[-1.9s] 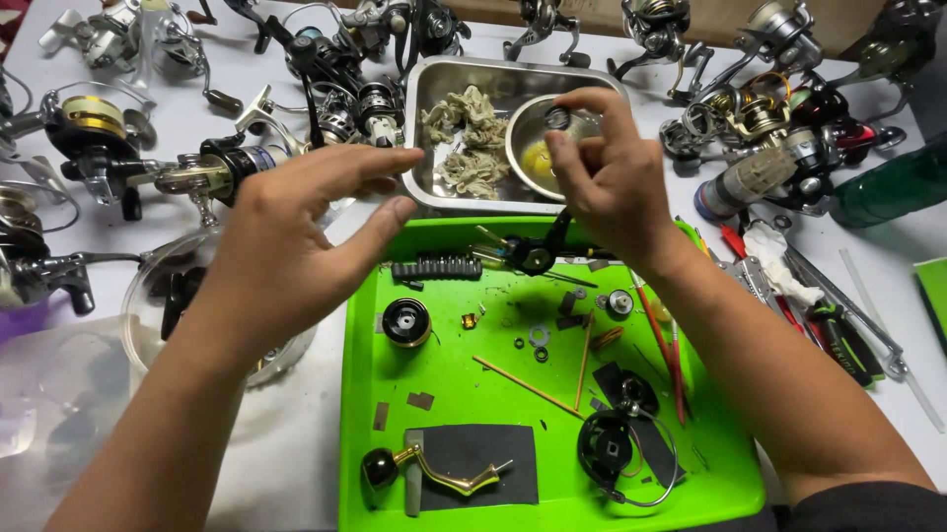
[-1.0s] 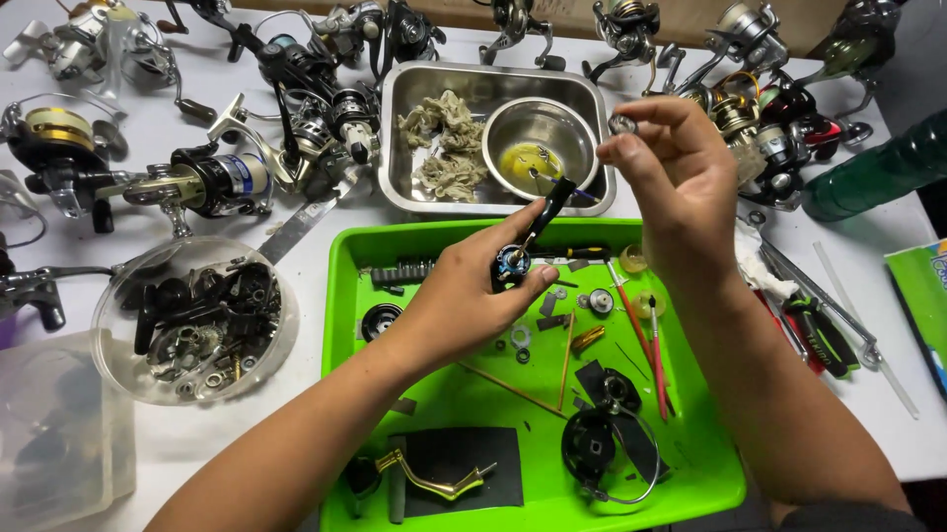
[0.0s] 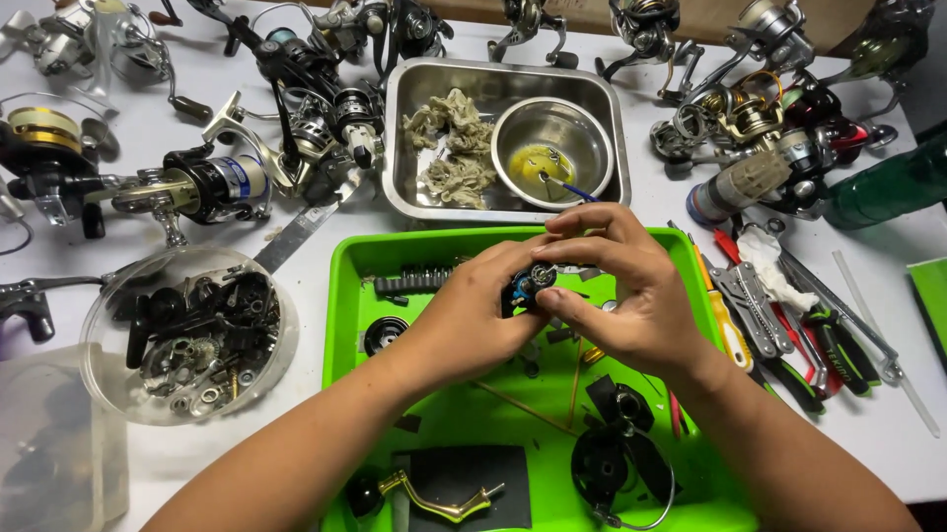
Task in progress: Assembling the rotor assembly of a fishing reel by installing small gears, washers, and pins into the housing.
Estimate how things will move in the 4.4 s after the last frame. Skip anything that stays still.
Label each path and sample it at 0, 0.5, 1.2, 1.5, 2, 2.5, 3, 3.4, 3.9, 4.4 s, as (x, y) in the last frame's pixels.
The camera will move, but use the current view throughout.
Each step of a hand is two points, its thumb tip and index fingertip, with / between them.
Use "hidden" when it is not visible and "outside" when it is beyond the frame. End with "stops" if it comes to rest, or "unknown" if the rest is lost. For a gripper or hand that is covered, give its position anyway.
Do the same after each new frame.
black reel body with shaft: (527, 285) (523, 287) (522, 286) (521, 288) (523, 290) (524, 285) (531, 281) (529, 285) (528, 290) (524, 264)
small steel ball bearing: (543, 275) (538, 281) (534, 285) (532, 288) (528, 292) (536, 288) (532, 283) (529, 285) (526, 291) (522, 268)
left hand: (548, 307)/(566, 244) (537, 309)/(559, 230) (542, 308)/(558, 222) (543, 310)/(558, 223) (538, 314)/(558, 224) (543, 310)/(562, 214) (517, 278)/(539, 207) (510, 286)/(540, 209) (519, 291)/(543, 209) (507, 273)/(525, 191)
right hand: (542, 293)/(538, 255) (535, 295)/(537, 263) (539, 295)/(539, 268) (537, 294)/(538, 275) (539, 296)/(544, 285) (546, 291)/(548, 281) (537, 305)/(548, 287) (520, 311)/(540, 291) (519, 307)/(527, 296) (526, 295)/(555, 247)

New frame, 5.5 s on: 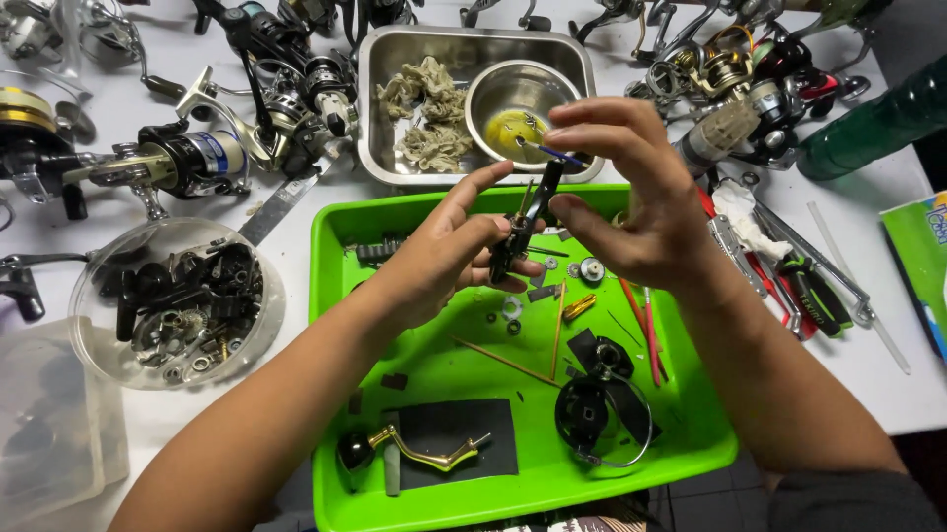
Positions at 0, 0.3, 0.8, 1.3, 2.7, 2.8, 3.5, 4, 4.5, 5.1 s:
black reel body with shaft: (513, 245) (513, 257) (509, 262) (507, 264) (511, 264) stops
left hand: (506, 224)/(513, 167) (513, 231)/(522, 175) (516, 228)/(524, 179) (515, 229)/(528, 180) (514, 239)/(530, 176) (512, 240)/(528, 174) (514, 237)/(528, 180) (515, 240)/(530, 174) stops
right hand: (556, 200)/(553, 142) (518, 235)/(526, 219) (516, 233)/(540, 228) (523, 219)/(536, 221) (513, 230)/(545, 236) (510, 220)/(552, 233) (511, 229)/(544, 235) (516, 229)/(549, 235) (515, 222)/(543, 230) (522, 228)/(539, 227)

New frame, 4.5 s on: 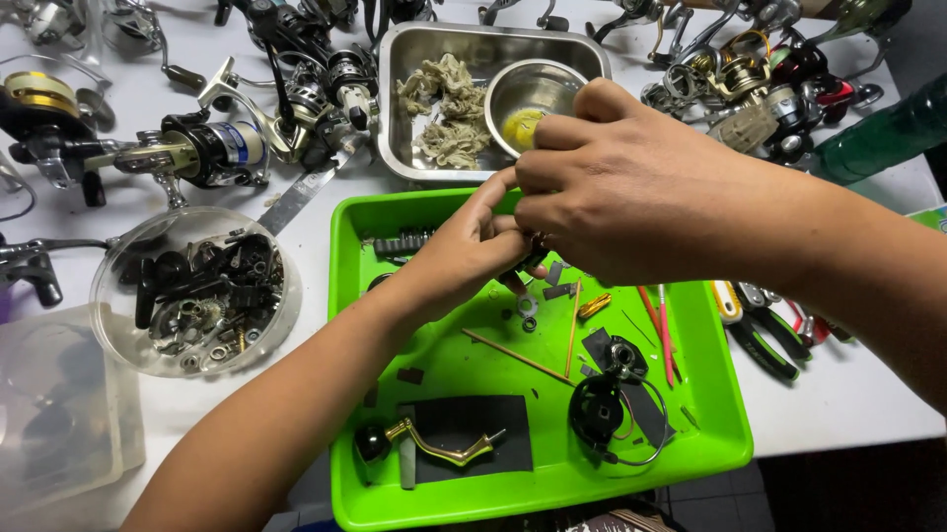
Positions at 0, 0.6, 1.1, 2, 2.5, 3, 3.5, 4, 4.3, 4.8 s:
black reel body with shaft: (531, 257) (532, 257) (496, 203) (404, 193) (395, 182) (394, 182) (405, 189) (411, 189) (451, 172) (500, 190)
toothed silver washer: (528, 306) (528, 306) (528, 306) (528, 306) (528, 306) (528, 306) (528, 306) (554, 258) (574, 221) (605, 143)
left hand: (531, 237)/(548, 173) (528, 236)/(546, 171) (490, 192)/(467, 115) (372, 188)/(361, 117) (367, 175)/(349, 114) (374, 185)/(350, 113) (391, 191)/(357, 112) (399, 193)/(360, 114) (441, 180)/(379, 80) (495, 202)/(512, 151)
right hand: (538, 220)/(566, 229) (544, 226)/(561, 226) (548, 14)/(593, 28) (479, 53)/(474, 66) (454, 71)/(454, 79) (557, 127)/(513, 85) (531, 311)/(518, 298) (535, 311)/(536, 298) (570, 234)/(556, 204) (617, 154)/(605, 115)

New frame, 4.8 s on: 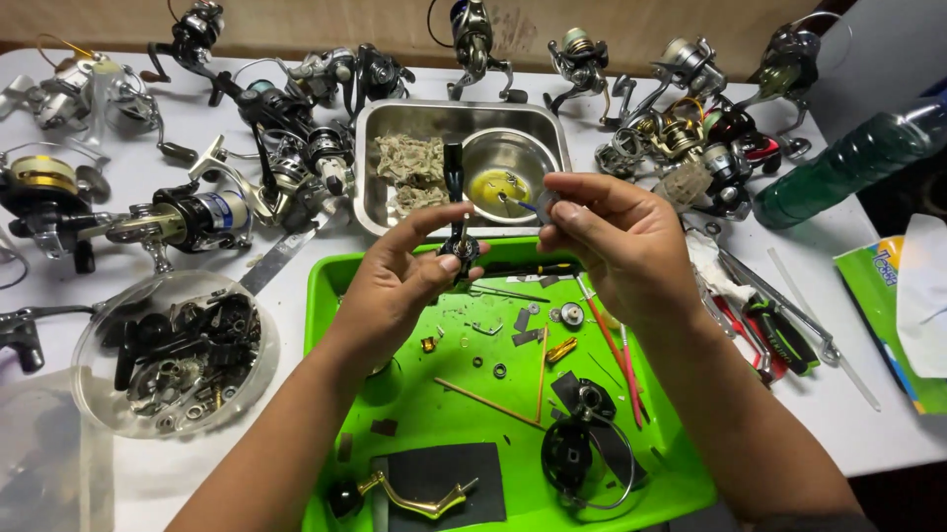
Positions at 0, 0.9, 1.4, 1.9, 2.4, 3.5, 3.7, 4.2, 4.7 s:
black reel body with shaft: (460, 248) (442, 245) (458, 261) (458, 264) (459, 273) (444, 261) (448, 259) (454, 267) (455, 268)
toothed silver washer: (546, 207) (526, 221) (537, 216) (543, 220) (511, 257) (462, 313) (481, 307) (509, 266) (503, 267)
left hand: (456, 259)/(470, 214) (463, 267)/(465, 211) (477, 285)/(481, 228) (479, 288)/(483, 231) (484, 299)/(489, 234) (473, 280)/(459, 211) (478, 281)/(463, 211) (477, 289)/(472, 216) (481, 292)/(472, 213)
right hand: (561, 215)/(549, 181) (538, 232)/(532, 199) (544, 236)/(542, 192) (545, 245)/(551, 195) (512, 283)/(516, 235) (467, 322)/(463, 307) (478, 323)/(488, 292) (505, 288)/(514, 251) (501, 290)/(504, 252)

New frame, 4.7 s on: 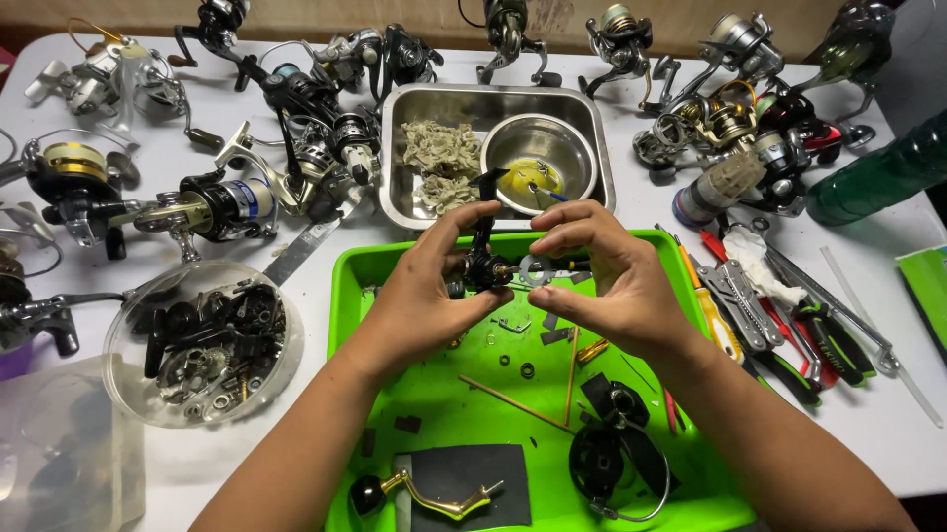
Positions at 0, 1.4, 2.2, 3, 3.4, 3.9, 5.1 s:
black reel body with shaft: (482, 267) (495, 277) (496, 278) (496, 278) (497, 278) (495, 281) (507, 317)
toothed silver washer: (536, 270) (511, 282) (509, 283) (508, 280) (510, 281) (537, 265) (538, 248)
left hand: (510, 294)/(502, 210) (518, 309)/(512, 202) (506, 306)/(498, 195) (506, 311)/(502, 203) (508, 313)/(504, 204) (516, 316)/(507, 207) (519, 350)/(543, 250)
right hand: (532, 294)/(536, 253) (513, 305)/(508, 261) (516, 313)/(507, 252) (518, 300)/(510, 257) (518, 300)/(511, 258) (536, 291)/(539, 244) (536, 266)/(546, 229)

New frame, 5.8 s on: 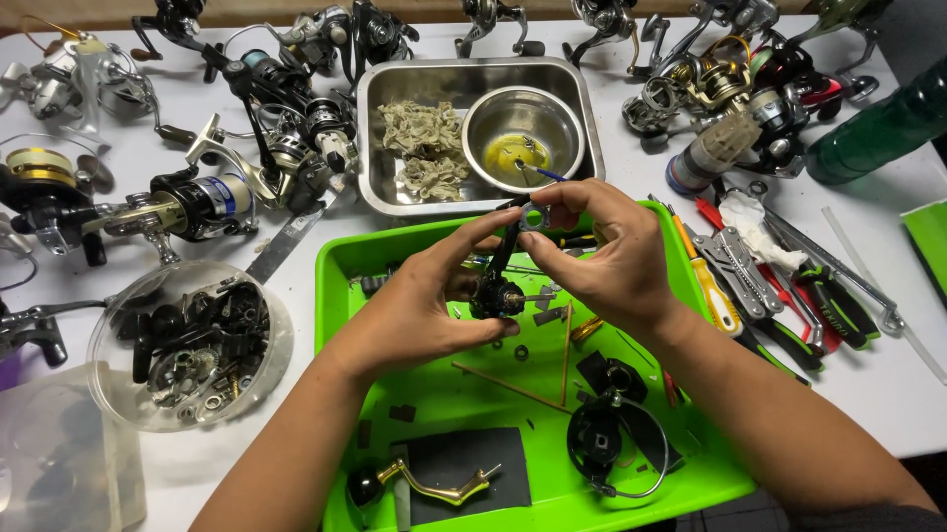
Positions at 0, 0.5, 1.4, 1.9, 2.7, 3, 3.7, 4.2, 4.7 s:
black reel body with shaft: (496, 293) (480, 270) (470, 260) (480, 267) (479, 262) stops
toothed silver washer: (533, 217) (540, 212) (568, 214) (535, 234) (506, 253) (495, 259) stops
left hand: (516, 325)/(525, 198) (501, 306)/(488, 185) (494, 290)/(469, 184) (494, 301)/(480, 187) (501, 300)/(483, 180) (503, 298)/(479, 178) (499, 296)/(476, 178) stops
right hand: (527, 233)/(534, 195) (534, 226)/(545, 188) (566, 236)/(574, 193) (543, 255)/(537, 211) (513, 272)/(505, 228) (504, 282)/(496, 234) (497, 289)/(492, 241) (494, 287)/(489, 239) (500, 283)/(491, 223)

